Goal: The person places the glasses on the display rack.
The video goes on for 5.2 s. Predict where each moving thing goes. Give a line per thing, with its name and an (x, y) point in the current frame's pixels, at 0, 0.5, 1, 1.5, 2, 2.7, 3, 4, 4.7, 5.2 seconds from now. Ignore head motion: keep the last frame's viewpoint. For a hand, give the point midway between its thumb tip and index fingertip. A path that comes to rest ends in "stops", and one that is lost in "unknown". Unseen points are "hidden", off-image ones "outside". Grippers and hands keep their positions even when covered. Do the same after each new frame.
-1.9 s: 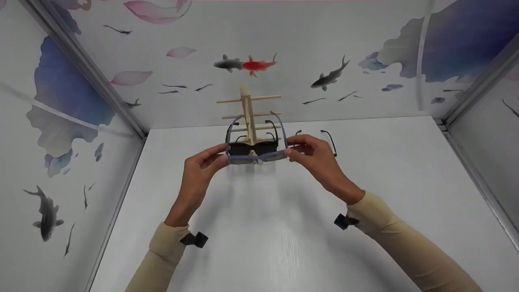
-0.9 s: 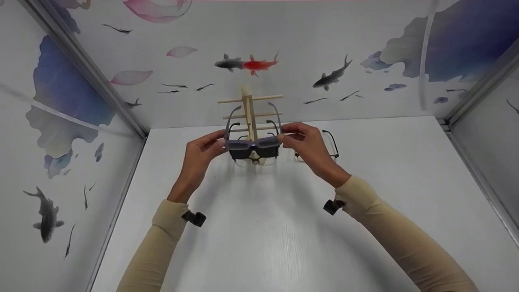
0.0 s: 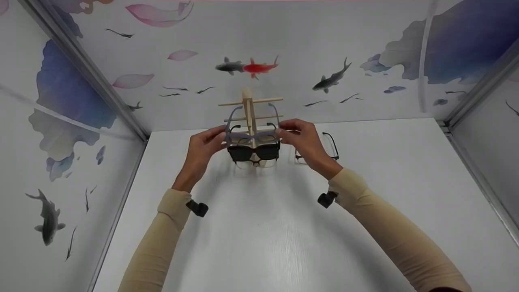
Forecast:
left hand: (231, 132) (230, 132) (223, 142) (227, 165) (247, 179) (277, 183) (289, 179) (302, 164) (303, 158) (304, 158)
right hand: (281, 130) (280, 130) (290, 135) (311, 144) (332, 155) (348, 163) (347, 163) (342, 161) (341, 157) (339, 156)

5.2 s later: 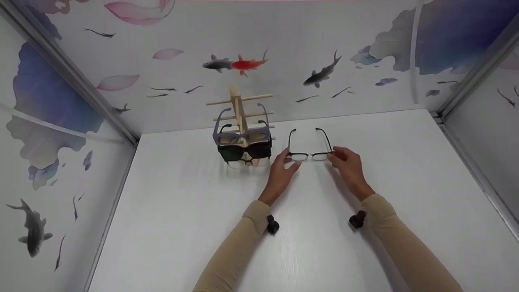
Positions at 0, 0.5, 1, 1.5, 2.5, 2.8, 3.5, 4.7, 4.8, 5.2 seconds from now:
black half-rim clear glasses: (310, 155) (310, 156) (312, 163) (317, 168) (318, 168) (317, 168) (315, 168) (309, 155) (307, 153) (300, 145)
left hand: (297, 155) (296, 154) (296, 158) (302, 163) (300, 161) (298, 161) (294, 162) (284, 150) (283, 149) (275, 141)
right hand: (333, 151) (331, 151) (333, 156) (338, 160) (344, 162) (344, 162) (344, 161) (341, 150) (340, 148) (334, 138)

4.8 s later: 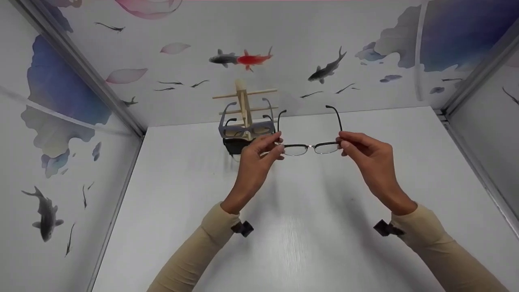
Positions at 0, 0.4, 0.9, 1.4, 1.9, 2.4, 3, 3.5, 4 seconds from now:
black half-rim clear glasses: (311, 146) (305, 138) (291, 129) (278, 125) (266, 122) (254, 121) (246, 114) stops
left hand: (287, 142) (279, 134) (266, 125) (253, 121) (240, 120) (230, 118) (223, 113) stops
right hand: (343, 142) (337, 132) (325, 123) (312, 118) (299, 116) (287, 113) (277, 109) (274, 104) (272, 106)

